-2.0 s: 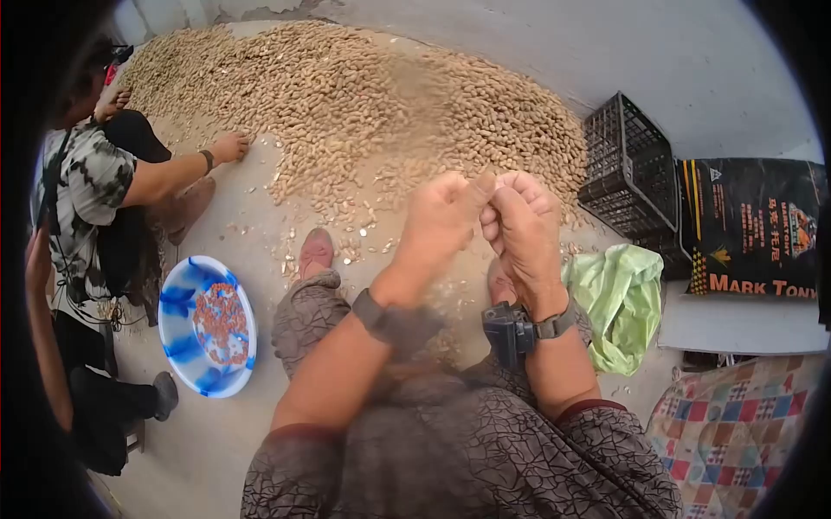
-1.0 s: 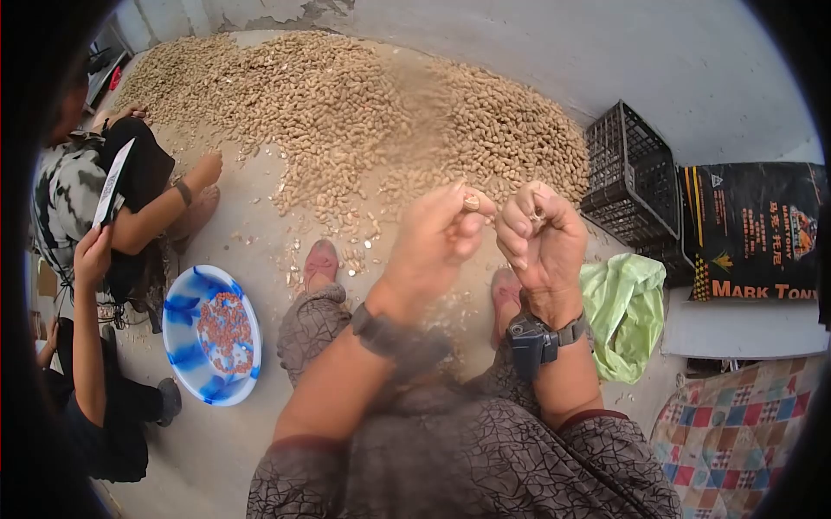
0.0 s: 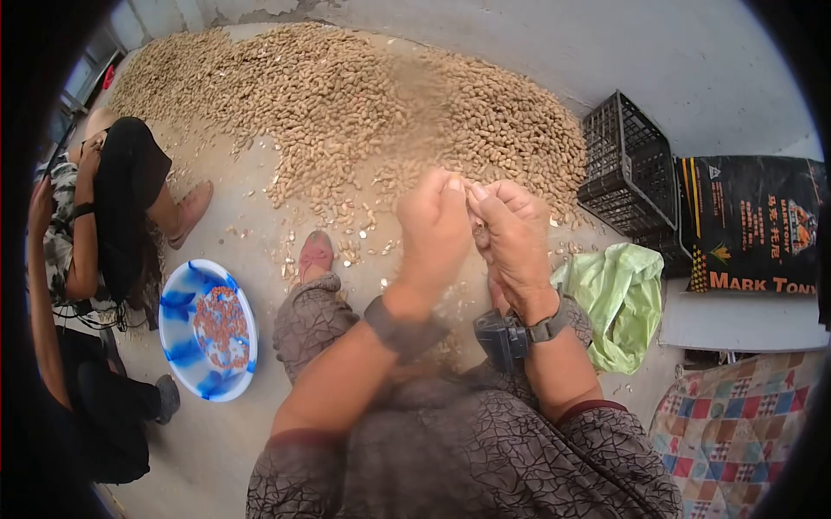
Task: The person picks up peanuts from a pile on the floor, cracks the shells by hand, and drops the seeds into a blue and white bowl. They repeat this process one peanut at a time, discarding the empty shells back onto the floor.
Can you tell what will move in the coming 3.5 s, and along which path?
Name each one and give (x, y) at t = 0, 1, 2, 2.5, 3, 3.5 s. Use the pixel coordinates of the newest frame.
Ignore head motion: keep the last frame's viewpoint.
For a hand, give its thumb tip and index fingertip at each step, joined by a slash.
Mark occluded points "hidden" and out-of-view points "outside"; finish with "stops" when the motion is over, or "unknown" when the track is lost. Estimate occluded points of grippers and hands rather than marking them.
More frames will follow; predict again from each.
left hand: (459, 178)/(475, 190) (446, 171)/(465, 193) (166, 183)/(169, 191) (171, 297)/(181, 303) (150, 237)/(163, 240) (375, 193)/(392, 198)
right hand: (476, 188)/(473, 206) (469, 191)/(471, 193) (463, 235)/(475, 229) (460, 233)/(467, 235) (481, 224)/(482, 229) (468, 192)/(473, 190)

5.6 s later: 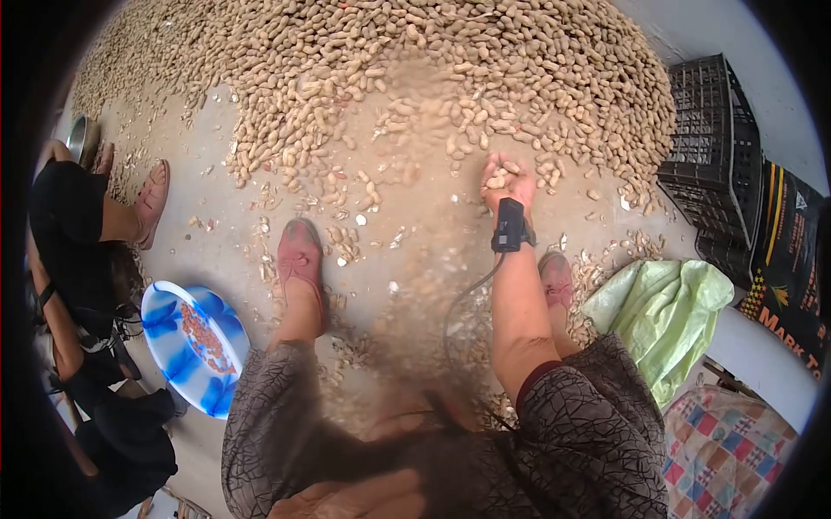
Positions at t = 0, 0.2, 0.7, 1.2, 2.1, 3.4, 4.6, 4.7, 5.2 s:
peanut pod: (496, 182) hidden hidden hidden (711, 450) hidden hidden hidden hidden
right hand: (521, 157)/(505, 150) (465, 140)/(459, 142) (447, 156)/(449, 159) (420, 215)/(408, 211) (807, 367)/(789, 415) unknown

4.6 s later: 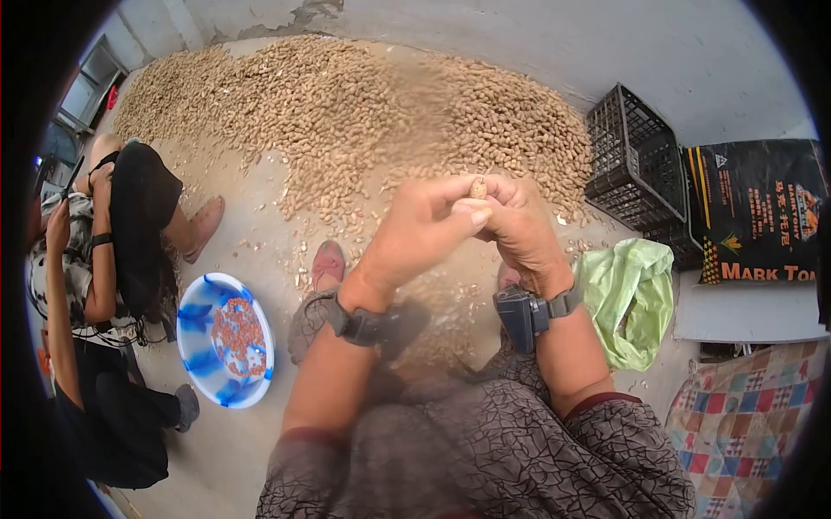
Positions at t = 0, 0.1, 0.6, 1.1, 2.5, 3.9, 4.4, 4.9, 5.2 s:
peanut pod: (478, 189) (478, 190) (466, 176) (470, 174) (466, 188) (474, 199) hidden hidden hidden
left hand: (483, 214)/(499, 192) (482, 213)/(496, 198) (454, 170)/(470, 165) (468, 177)/(487, 172) (451, 163)/(464, 191) (468, 204)/(481, 206) (446, 178)/(460, 177) (499, 214)/(507, 200) (465, 186)/(481, 183)
right hand: (462, 204)/(456, 205) (463, 199)/(457, 207) (483, 187)/(476, 192) (477, 172)/(474, 189) (483, 182)/(476, 185) (481, 206)/(475, 194) (491, 195)/(480, 211) (508, 173)/(478, 195) (500, 183)/(485, 183)

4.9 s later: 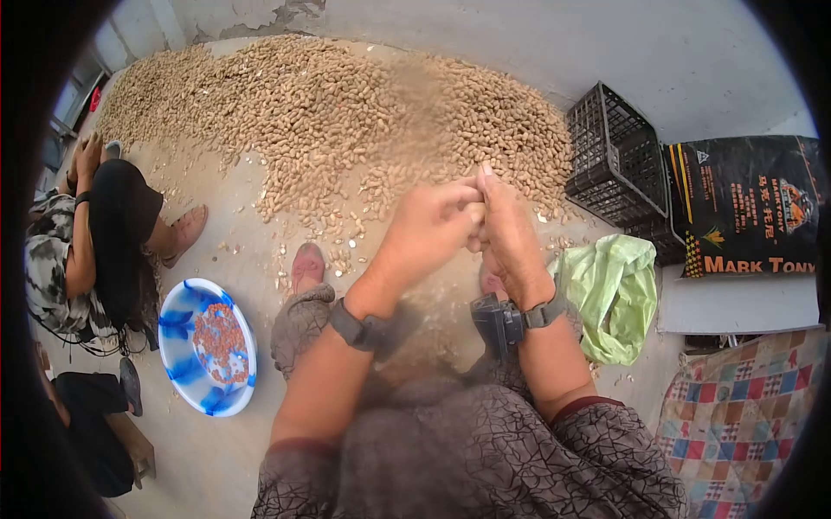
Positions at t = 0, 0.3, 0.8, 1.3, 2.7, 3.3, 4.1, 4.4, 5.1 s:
peanut pod: hidden (458, 180) (463, 181) (461, 184) (475, 183) (451, 188) (444, 188) (446, 198) (457, 198)
left hand: (482, 209)/(489, 195) (447, 181)/(463, 178) (455, 182)/(466, 165) (457, 180)/(475, 166) (474, 195)/(491, 189) (449, 185)/(469, 186) (430, 171)/(451, 188) (433, 173)/(447, 198) (424, 176)/(443, 181)
right hand: (490, 168)/(460, 190) (482, 177)/(467, 178) (490, 177)/(479, 170) (484, 180)/(474, 170) (479, 181)/(464, 195) (463, 187)/(455, 201) (465, 186)/(459, 192) (451, 208)/(455, 207) (487, 175)/(472, 203)

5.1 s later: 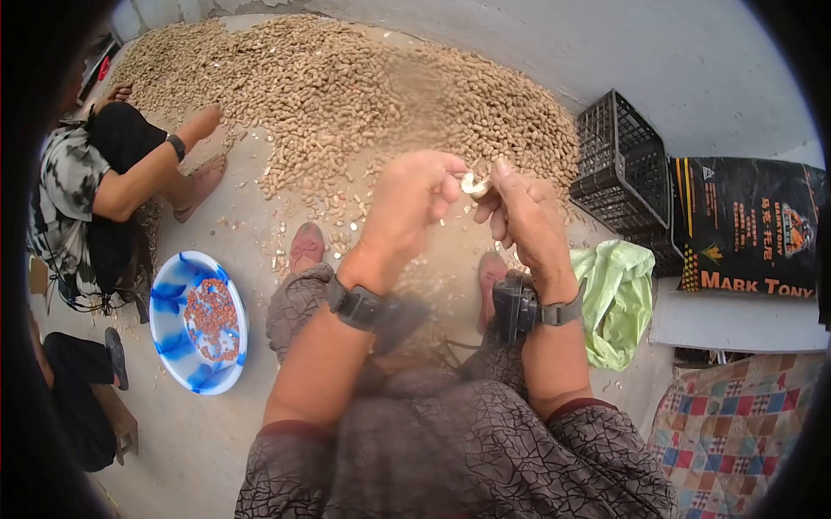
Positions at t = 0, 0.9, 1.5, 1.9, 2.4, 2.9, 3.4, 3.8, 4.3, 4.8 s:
peanut pod: hidden (475, 181) (477, 181) (474, 178) (495, 184) (489, 176) (498, 183) (481, 170) (490, 178) (486, 204)
peanut pod: hidden (506, 227) (534, 190) (509, 209) hidden hidden hidden hidden hidden hidden
left hand: (443, 160)/(461, 167) (466, 169)/(484, 177) (469, 166)/(484, 177) (471, 170)/(493, 171) (497, 183)/(514, 184) (492, 185)/(512, 180) (494, 190)/(511, 182) (473, 170)/(491, 169) (482, 174)/(496, 176) (484, 198)/(475, 207)
right hand: (507, 164)/(488, 191) (503, 165)/(474, 182) (551, 157)/(525, 153) (503, 164)/(484, 161) (488, 186)/(464, 184) (494, 179)/(479, 185) (490, 187)/(475, 195) (482, 182)/(473, 185) (488, 194)/(487, 201) (481, 217)/(475, 219)

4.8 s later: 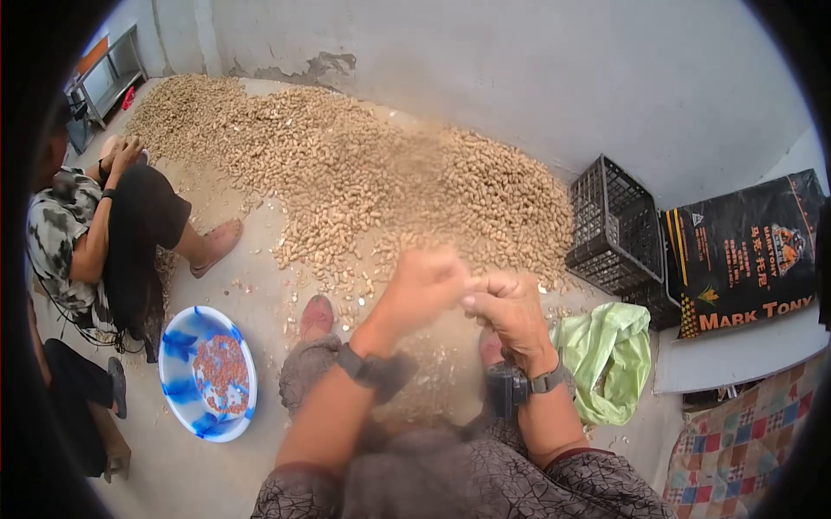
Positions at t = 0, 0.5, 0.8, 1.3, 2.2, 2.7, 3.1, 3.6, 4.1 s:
peanut pod: (473, 287) (477, 285) (474, 277) (461, 285) (470, 267) hidden hidden hidden hidden
left hand: (471, 282)/(464, 290) (469, 279)/(470, 288) (460, 274)/(466, 278) (453, 284)/(466, 279) (464, 279)/(474, 287) (443, 267)/(453, 266) (485, 313)/(492, 307) (448, 268)/(455, 275) (454, 284)/(469, 283)
right hand: (469, 298)/(464, 299) (474, 294)/(466, 297) (472, 282)/(469, 291) (466, 279)/(466, 285) (466, 272)/(471, 284) (490, 267)/(477, 290) (484, 255)/(459, 282) (475, 278)/(472, 272) (478, 285)/(477, 268)

